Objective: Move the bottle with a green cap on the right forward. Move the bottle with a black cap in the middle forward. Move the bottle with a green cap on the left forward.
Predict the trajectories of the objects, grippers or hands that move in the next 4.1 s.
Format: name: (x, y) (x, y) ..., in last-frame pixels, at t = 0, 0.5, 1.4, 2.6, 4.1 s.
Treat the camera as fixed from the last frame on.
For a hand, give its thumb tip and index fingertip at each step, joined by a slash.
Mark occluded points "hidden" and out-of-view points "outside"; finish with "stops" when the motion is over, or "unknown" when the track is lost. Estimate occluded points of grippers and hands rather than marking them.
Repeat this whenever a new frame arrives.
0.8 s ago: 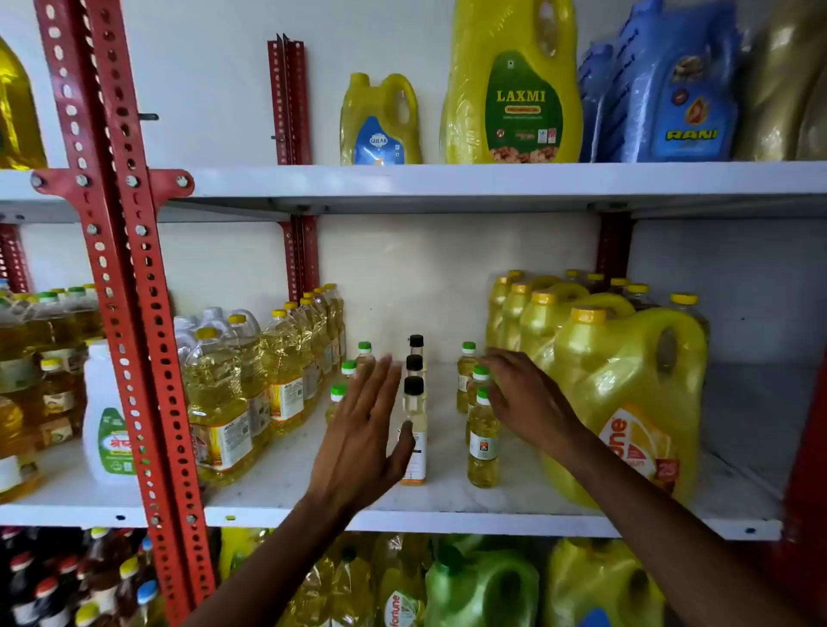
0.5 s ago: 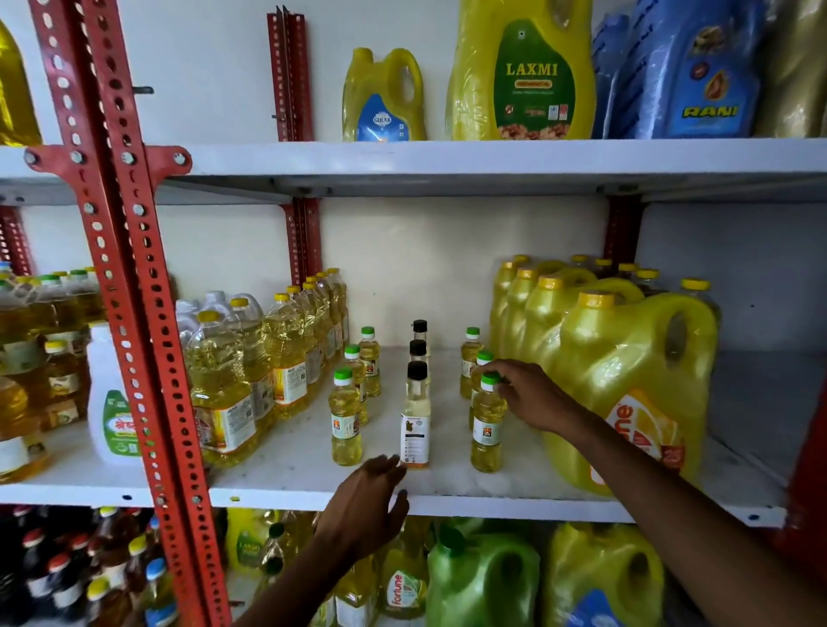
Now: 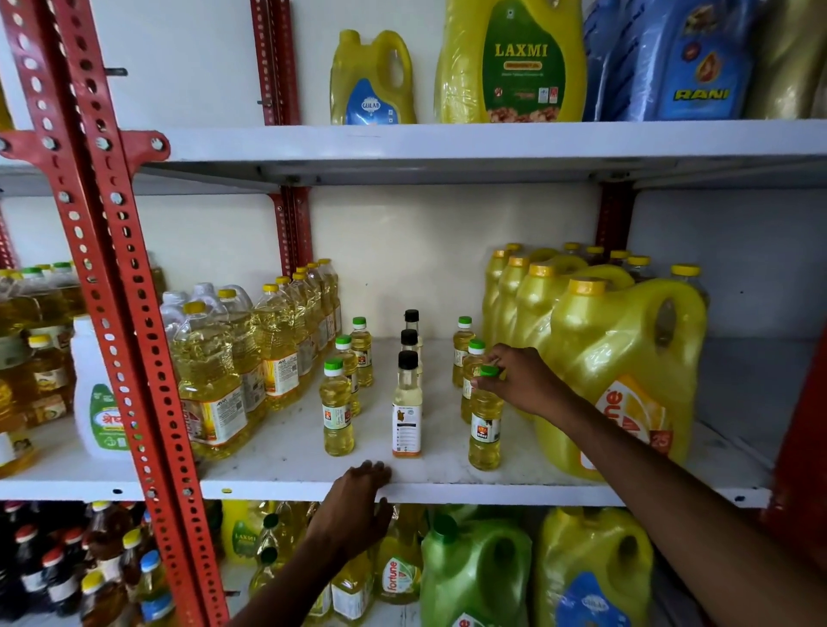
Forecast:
small green-capped oil bottle: (486, 423) (483, 429) (483, 434) (480, 445) (480, 445)
small black-capped bottle: (407, 410) (407, 410) (407, 410) (401, 413) (402, 429)
left hand: (390, 498)/(391, 461) (387, 500)/(390, 461) (382, 506)/(384, 455) (349, 507)/(360, 458) (294, 502)/(302, 455)
right hand: (472, 385)/(482, 368) (471, 387)/(475, 370) (474, 394)/(473, 376) (389, 376)/(392, 359) (350, 365)/(343, 339)

